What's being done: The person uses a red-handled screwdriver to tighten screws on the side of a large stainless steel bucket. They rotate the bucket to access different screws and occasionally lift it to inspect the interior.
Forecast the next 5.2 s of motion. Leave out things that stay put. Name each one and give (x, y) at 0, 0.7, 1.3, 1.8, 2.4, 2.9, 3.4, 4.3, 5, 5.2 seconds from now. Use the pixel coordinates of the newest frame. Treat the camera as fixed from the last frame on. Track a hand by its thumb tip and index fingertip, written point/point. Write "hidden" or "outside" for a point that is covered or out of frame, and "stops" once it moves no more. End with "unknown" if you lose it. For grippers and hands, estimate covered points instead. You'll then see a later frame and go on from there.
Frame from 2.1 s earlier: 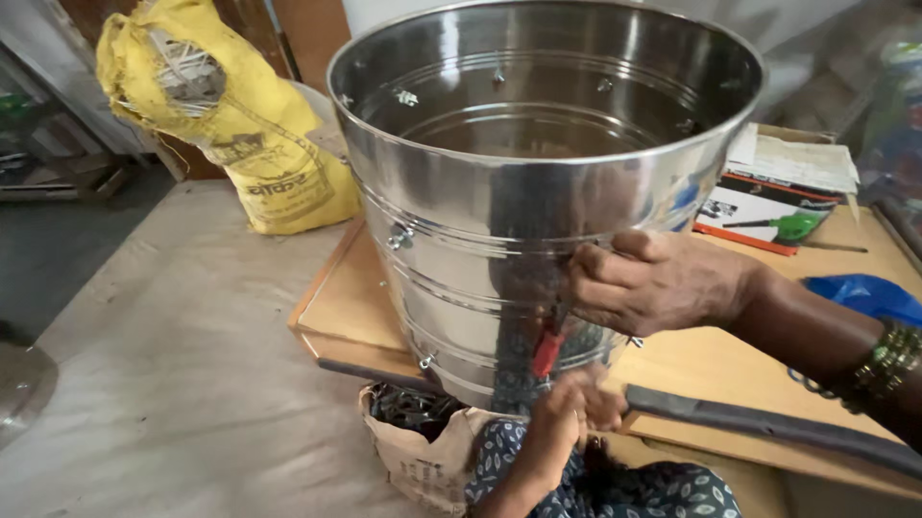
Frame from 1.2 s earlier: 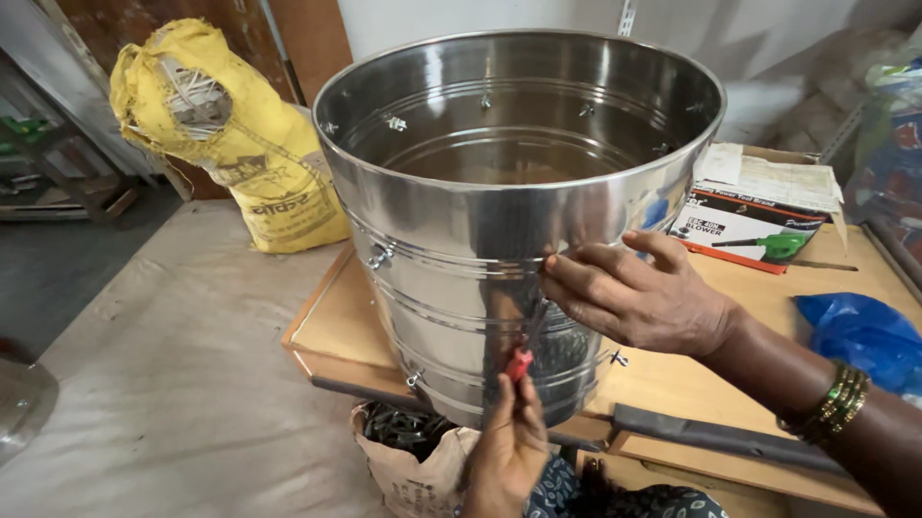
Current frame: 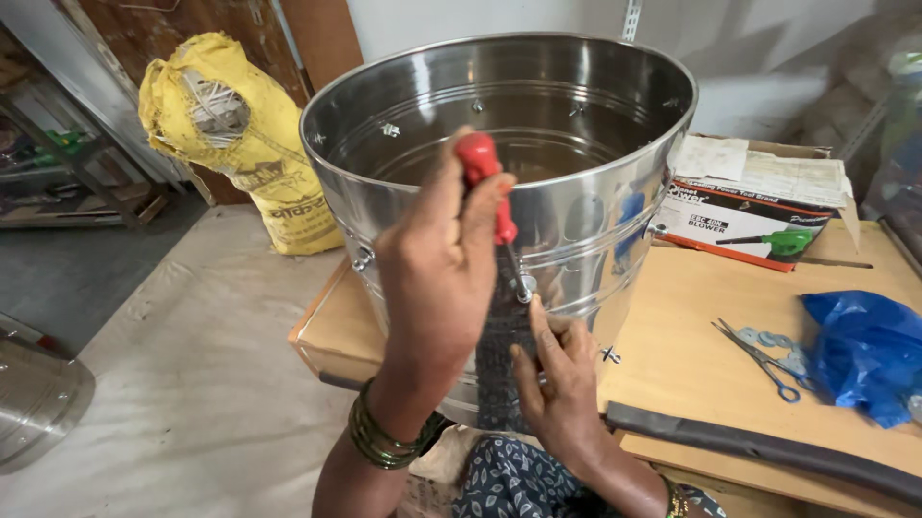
red-handled screwdriver: (500, 223) (604, 138) (618, 120) (588, 333) (688, 420) (706, 417) (729, 414) (718, 419) (778, 447) (778, 451)
left hand: (497, 185)/(486, 139) (634, 163)/(597, 110) (651, 149)/(627, 127) (633, 388)/(618, 347) (747, 95)/(705, 84) (726, 137)/(654, 162) (480, 204)/(472, 181) (500, 285)/(485, 271) (661, 237)/(660, 233) (664, 243)/(662, 233)
right hand: (520, 350)/(533, 297) (508, 359)/(509, 333) (528, 352)/(540, 292) (592, 433)/(608, 380) (696, 431)/(701, 406) (719, 427)/(758, 390) (722, 433)/(789, 386) (704, 439)/(763, 392) (779, 464)/(848, 422) (783, 464)/(851, 421)

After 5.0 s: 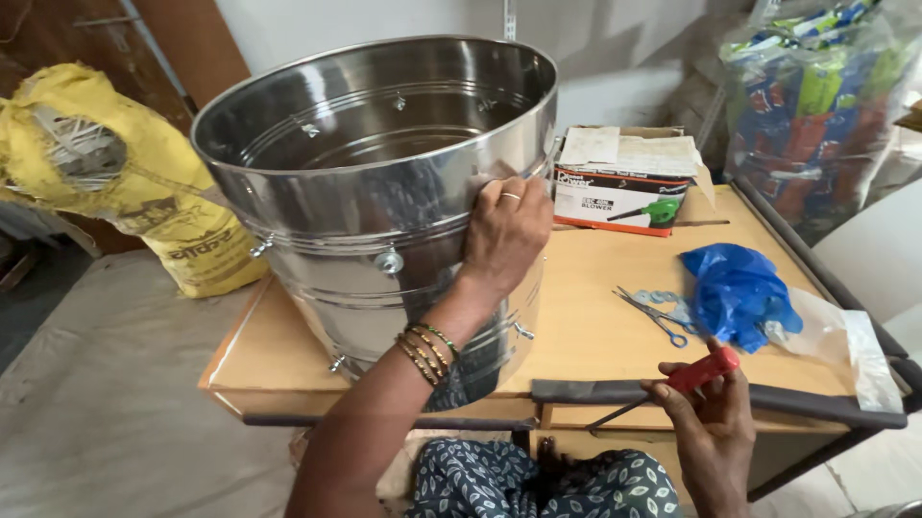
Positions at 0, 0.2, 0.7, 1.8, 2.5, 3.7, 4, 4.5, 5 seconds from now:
large stainless steel bucket: (392, 216) (392, 216) (393, 214) (361, 159) (394, 180) (501, 185) (536, 182) (552, 161) (535, 149)
red-handled screwdriver: (674, 383) (676, 386) (615, 342) (602, 340) stops
left hand: (539, 211)/(538, 207) (541, 216)/(539, 207) (478, 158)/(421, 114) (432, 256)/(357, 268) (260, 347)/(251, 341) (331, 362)/(357, 338) (459, 381)/(468, 377) (440, 349)/(437, 331) (357, 254)/(355, 231)
right hand: (665, 390)/(709, 343) (667, 389)/(711, 342) (619, 358)/(620, 330) (618, 137)/(628, 111) (451, 264)/(461, 204) (488, 385)/(497, 303) (479, 435)/(502, 363) (579, 348)/(581, 320) (630, 319)/(632, 272)

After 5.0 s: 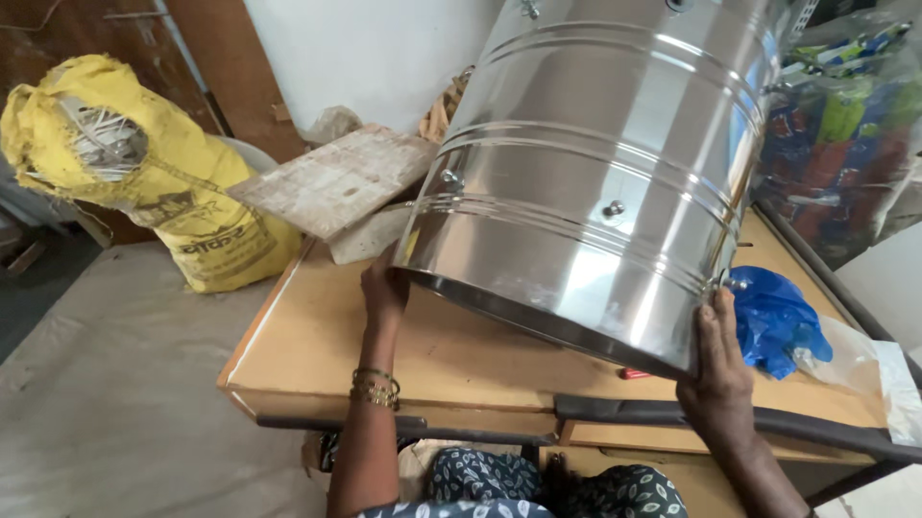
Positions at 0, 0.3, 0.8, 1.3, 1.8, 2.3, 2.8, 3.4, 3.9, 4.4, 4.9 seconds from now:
large stainless steel bucket: (594, 165) (570, 169) (503, 191) (514, 186) (510, 186) (512, 167) (501, 170) (491, 203) (481, 236) (500, 244) (477, 229)
left hand: (401, 261)/(400, 237) (396, 311)/(387, 272) (346, 334)/(339, 318) (360, 327)/(359, 324) (381, 333)/(388, 331) (347, 240)/(332, 227) (284, 125)/(291, 123) (313, 100)/(312, 77) (459, 199)/(414, 194) (448, 163)/(394, 181) (416, 146)/(388, 181)
right hand: (695, 349)/(708, 302) (702, 339)/(726, 307) (673, 298)/(670, 255) (683, 292)/(689, 249) (660, 312)/(660, 296) (727, 92)/(715, 56) (685, 90)/(673, 76) (651, 92)/(647, 91) unknown

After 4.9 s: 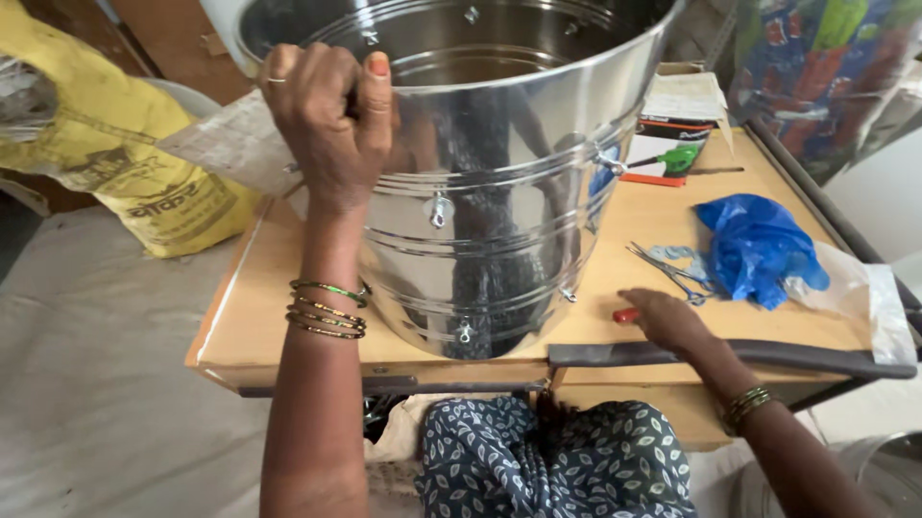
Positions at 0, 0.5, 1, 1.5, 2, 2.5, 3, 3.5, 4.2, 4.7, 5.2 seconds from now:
large stainless steel bucket: (464, 158) (464, 162) (456, 167) (448, 162) (430, 173) (417, 182) (413, 189) (425, 182) (430, 184) stops
red-handled screwdriver: (631, 315) (682, 276) (811, 179) (656, 165) (685, 157) (526, 254) (445, 299) (580, 235) (640, 206) (495, 317) (384, 300)
left hand: (380, 56)/(350, 107) (383, 55)/(361, 100) (377, 51)/(363, 99) (372, 48)/(359, 103) (224, 31)/(243, 96) (348, 78)/(331, 127) (354, 76)/(332, 130) (355, 79)/(331, 125) (334, 120)/(321, 110) (470, 381)/(461, 343) (335, 340)/(307, 309)
right hand: (635, 316)/(623, 292) (664, 294)/(646, 283) (810, 152)/(821, 137) (688, 150)/(707, 105) (731, 178)/(776, 98) (568, 267)/(562, 189) (450, 313)/(382, 248) (350, 234)/(270, 179) (704, 197)/(697, 176) (496, 352)/(483, 338) (385, 354)/(361, 324)

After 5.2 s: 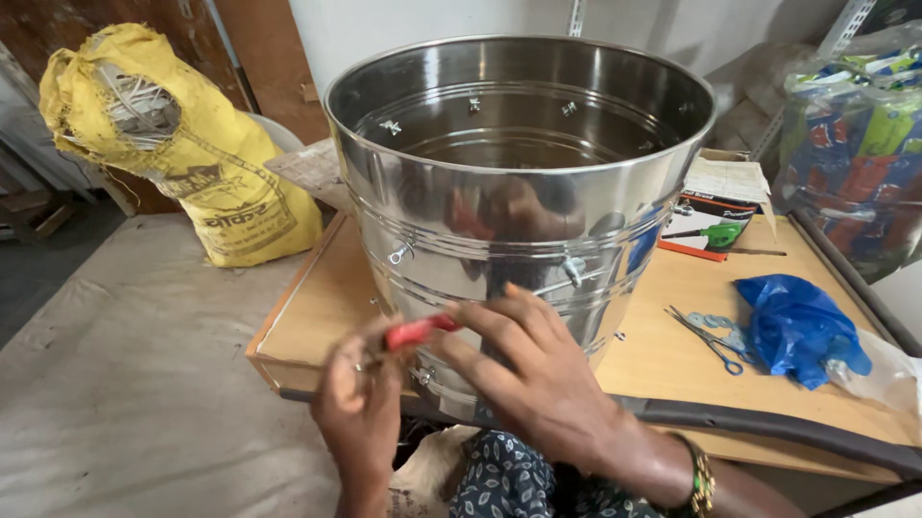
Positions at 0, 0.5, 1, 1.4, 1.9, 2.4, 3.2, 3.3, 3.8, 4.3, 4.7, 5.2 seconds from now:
red-handled screwdriver: (454, 319) (660, 212) (573, 355) (474, 329) (565, 318) (657, 306) (526, 357) (492, 349) (539, 221) (652, 280) (608, 320) (609, 345)
left hand: (399, 351)/(380, 320) (521, 339)/(502, 286) (557, 406)/(560, 382) (428, 362)/(417, 335) (487, 151)/(475, 103) (440, 261)/(431, 230) (502, 390)/(510, 384) (456, 379)/(464, 369) (523, 171)/(504, 125) (767, 293)/(782, 261) (654, 350)/(650, 330) (642, 397)/(639, 389)
right hand: (459, 360)/(445, 331) (698, 123)/(709, 123) (591, 382)/(583, 379) (490, 383)/(468, 354) (516, 155)/(500, 97) (717, 308)/(709, 311) (594, 290)/(559, 261) (600, 291)/(567, 264) (569, 333)/(566, 299) (546, 398)/(532, 350) (602, 412)/(554, 361) (597, 293)/(559, 300)

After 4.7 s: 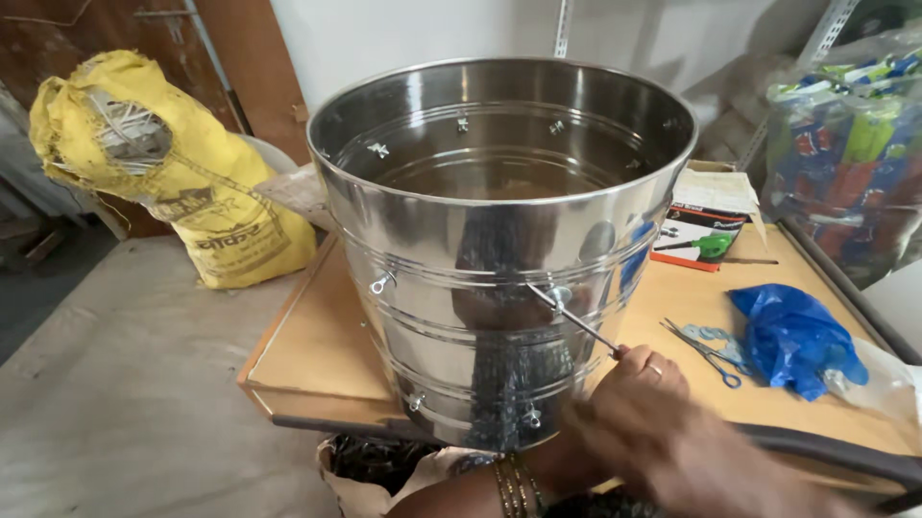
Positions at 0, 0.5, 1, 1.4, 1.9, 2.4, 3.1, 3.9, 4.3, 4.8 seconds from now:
red-handled screwdriver: (605, 342) (607, 368) (561, 372) (539, 379) (503, 388) (443, 365) (505, 263) hidden hidden (511, 287)
left hand: (652, 373)/(647, 352) (642, 422)/(639, 413) (564, 424)/(540, 434) (540, 423)/(576, 407) (490, 422)/(493, 407) (390, 388)/(379, 368) (465, 216)/(448, 165) (705, 157)/(706, 108) (708, 160)/(709, 123) (495, 276)/(477, 223)
right hand: (601, 441)/(550, 389) (592, 318)/(554, 325) (568, 342)/(522, 326) (559, 335)/(534, 317) (539, 337)/(533, 306) (550, 330)/(555, 314) (558, 364)/(562, 314) (529, 398)/(531, 365) (537, 373)/(544, 323) (572, 410)/(551, 390)

